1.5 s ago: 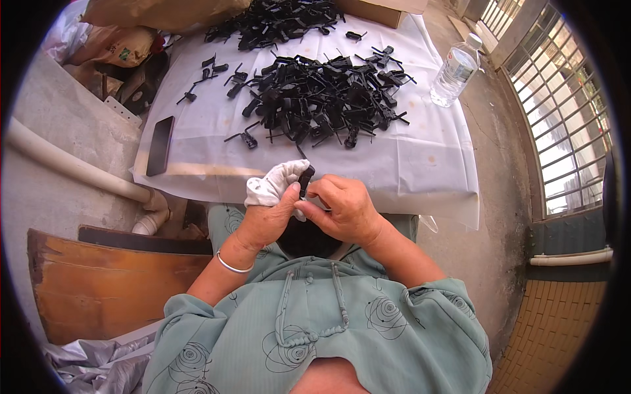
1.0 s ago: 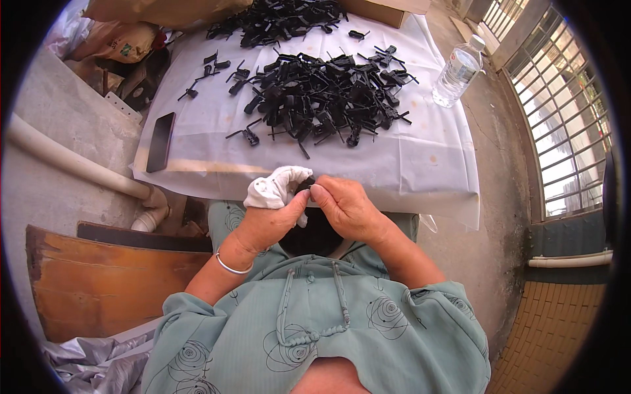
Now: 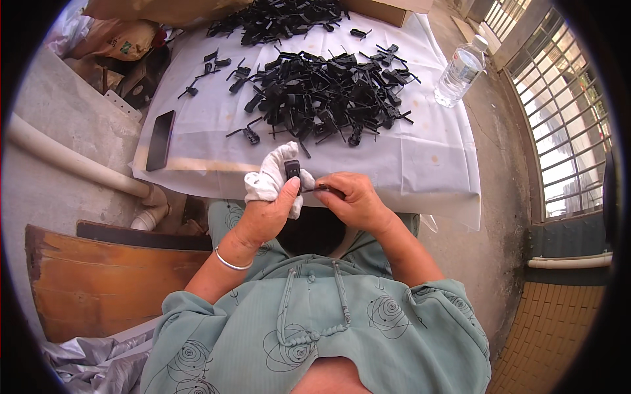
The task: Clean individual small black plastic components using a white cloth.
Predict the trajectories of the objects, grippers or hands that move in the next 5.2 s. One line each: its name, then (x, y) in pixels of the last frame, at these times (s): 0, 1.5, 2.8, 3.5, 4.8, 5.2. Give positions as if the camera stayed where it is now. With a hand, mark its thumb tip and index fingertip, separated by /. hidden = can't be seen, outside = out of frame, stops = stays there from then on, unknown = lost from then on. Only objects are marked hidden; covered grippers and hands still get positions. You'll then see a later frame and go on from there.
black plastic component: (292, 170) (283, 186) hidden hidden hidden hidden
black plastic component: hidden hidden (296, 144) (300, 170) (291, 189) (287, 185)
left hand: (297, 180)/(297, 155) (284, 193)/(293, 178) (297, 148)/(296, 131) (301, 182)/(300, 163) (294, 202)/(303, 183) (289, 194)/(293, 176)
right hand: (318, 194)/(314, 183) (304, 174)/(316, 181) (308, 161)/(315, 158) (312, 175)/(313, 181) (301, 191)/(306, 184) (292, 187)/(297, 194)

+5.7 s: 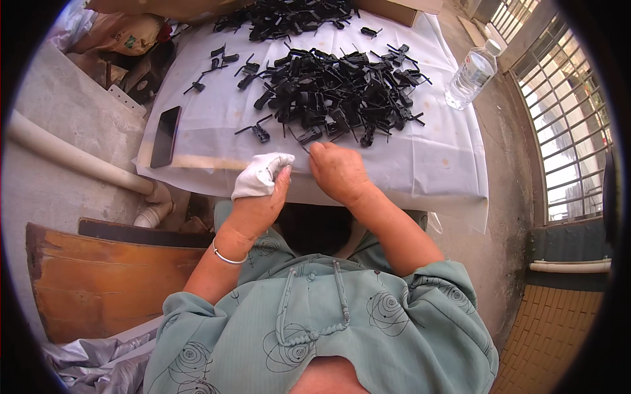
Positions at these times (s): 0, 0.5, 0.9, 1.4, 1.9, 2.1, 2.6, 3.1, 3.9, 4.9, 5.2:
black plastic component: (310, 136) (315, 170) (315, 174) (317, 178) (313, 180) (305, 172) (314, 181) (319, 188) hidden hidden hidden
black plastic component: hidden hidden hidden hidden hidden hidden hidden hidden (364, 145) (327, 175) (322, 181)
small trimming knife: hidden hidden (327, 172) (326, 179) (326, 186) (326, 188) (338, 185) (361, 171) (391, 152) (358, 167) (346, 173)
left hand: (289, 171)/(290, 159) (307, 171)/(310, 157) (315, 188)/(315, 168) (315, 191)/(316, 173) (313, 186)/(311, 167) (308, 180)/(307, 160) (312, 194)/(322, 177) (321, 199)/(323, 182) (321, 170)/(325, 162) (322, 179)/(323, 164) (323, 191)/(326, 172)
right hand: (311, 158)/(321, 158) (311, 191)/(322, 182) (321, 178)/(328, 188) (320, 179)/(326, 190) (317, 178)/(318, 187) (323, 191)/(323, 184) (323, 186)/(329, 182) (324, 186)/(330, 195) (380, 149)/(389, 151) (319, 197)/(327, 187) (331, 172)/(338, 172)

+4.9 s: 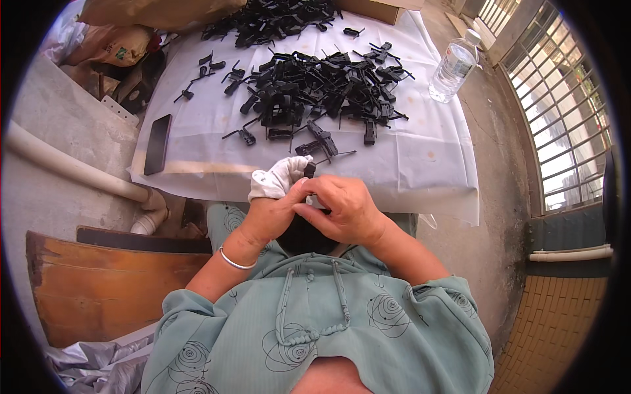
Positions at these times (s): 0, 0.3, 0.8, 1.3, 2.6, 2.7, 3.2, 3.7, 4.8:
black plastic component: (310, 173) (306, 180) (304, 178) (300, 183) hidden hidden hidden hidden hidden
black plastic component: (328, 145) (328, 145) (328, 145) (328, 145) (302, 167) (305, 169) (304, 176) (285, 166) hidden
small trimming knife: (342, 165) (329, 171) (330, 177) (331, 183) (334, 189) (333, 189) (329, 188) (325, 188) hidden
left hand: (306, 178)/(307, 164) (307, 190)/(309, 172) (304, 186)/(301, 163) (301, 189)/(308, 167) (299, 169)/(301, 158) (300, 170)/(300, 158) (305, 185)/(303, 167) (293, 175)/(293, 155) (295, 189)/(297, 170)
right hand: (302, 195)/(310, 185) (314, 171)/(321, 171) (309, 178)/(310, 190) (310, 192)/(315, 192) (315, 193)/(320, 183) (308, 186)/(317, 179) (306, 177)/(312, 187) (314, 193)/(315, 185) (330, 161)/(336, 158)

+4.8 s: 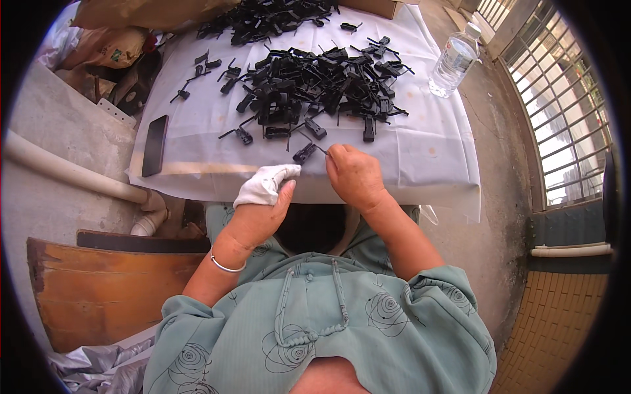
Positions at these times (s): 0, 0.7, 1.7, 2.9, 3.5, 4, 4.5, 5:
black plastic component: (305, 154) (301, 169) (293, 173) hidden hidden hidden hidden hidden
black plastic component: (315, 128) (315, 128) (315, 128) (316, 129) (305, 167) (298, 178) (283, 167) (297, 185)
left hand: (293, 188)/(296, 168) (304, 176)/(300, 165) (301, 181)/(298, 163) (289, 179)/(293, 171) (299, 175)/(305, 164) (302, 186)/(301, 167) (289, 174)/(287, 153) (303, 195)/(312, 175)
right hand: (329, 159)/(335, 155) (296, 203)/(303, 189) (314, 179)/(314, 181) (320, 140)/(330, 133) (308, 181)/(315, 175) (304, 178)/(314, 188) (308, 182)/(308, 181) (303, 187)/(315, 186)

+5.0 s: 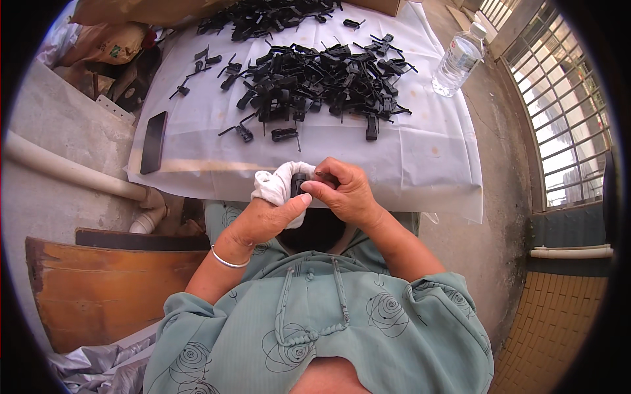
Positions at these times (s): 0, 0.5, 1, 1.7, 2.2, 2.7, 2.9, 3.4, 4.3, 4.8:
black plastic component: (299, 184) (294, 184) (289, 192) hidden hidden hidden hidden hidden hidden hidden
black plastic component: (284, 134) (284, 134) (284, 134) (295, 175) (302, 175) (297, 181) (295, 182) (299, 184) (308, 189) hidden
small trimming knife: (326, 180) hidden hidden (332, 177) (321, 169) (323, 174) (323, 176) (325, 181) (349, 166) (361, 159)
left hand: (304, 195)/(313, 174) (296, 192)/(304, 176) (294, 196)/(294, 172) (303, 183)/(295, 168) (298, 187)/(302, 169) (297, 188)/(300, 169) (300, 187)/(299, 169) (300, 190)/(307, 171) (308, 194)/(312, 171) (298, 175)/(305, 169)
right hand: (304, 186)/(316, 185) (300, 185)/(307, 195) (298, 160)/(310, 161) (307, 192)/(312, 179) (302, 175)/(314, 177) (300, 177)/(298, 191) (301, 176)/(297, 192) (309, 186)/(311, 182) (341, 161)/(352, 166) (340, 159)/(354, 154)

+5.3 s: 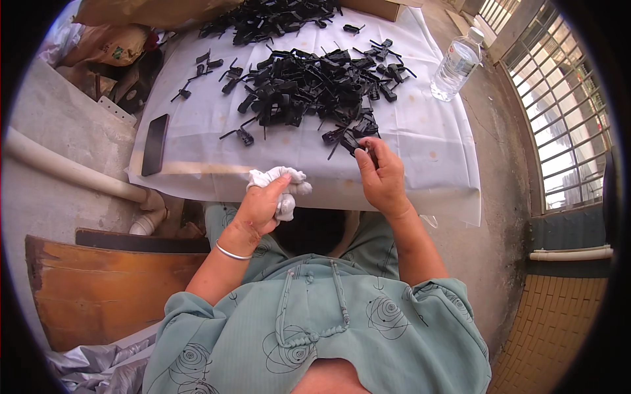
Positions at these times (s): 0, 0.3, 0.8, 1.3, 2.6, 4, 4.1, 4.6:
black plastic component: (349, 143) (311, 184) (304, 193) (313, 180) (309, 188) (306, 189) (305, 188) hidden
small trimming knife: (372, 156) (364, 165) (348, 182) (331, 202) hidden hidden hidden hidden
left hand: (288, 173)/(300, 173) (297, 178)/(314, 179) (296, 177)/(305, 172) (302, 182)/(303, 168) (309, 196)/(311, 175) (309, 195)/(316, 179) (308, 197)/(315, 181) (302, 178)/(308, 169)
right hand: (353, 155)/(357, 144) (326, 191)/(317, 174) (323, 196)/(307, 180) (315, 206)/(312, 198) (315, 191)/(320, 201) (314, 195)/(319, 203) (313, 195)/(317, 203) (355, 161)/(355, 155)

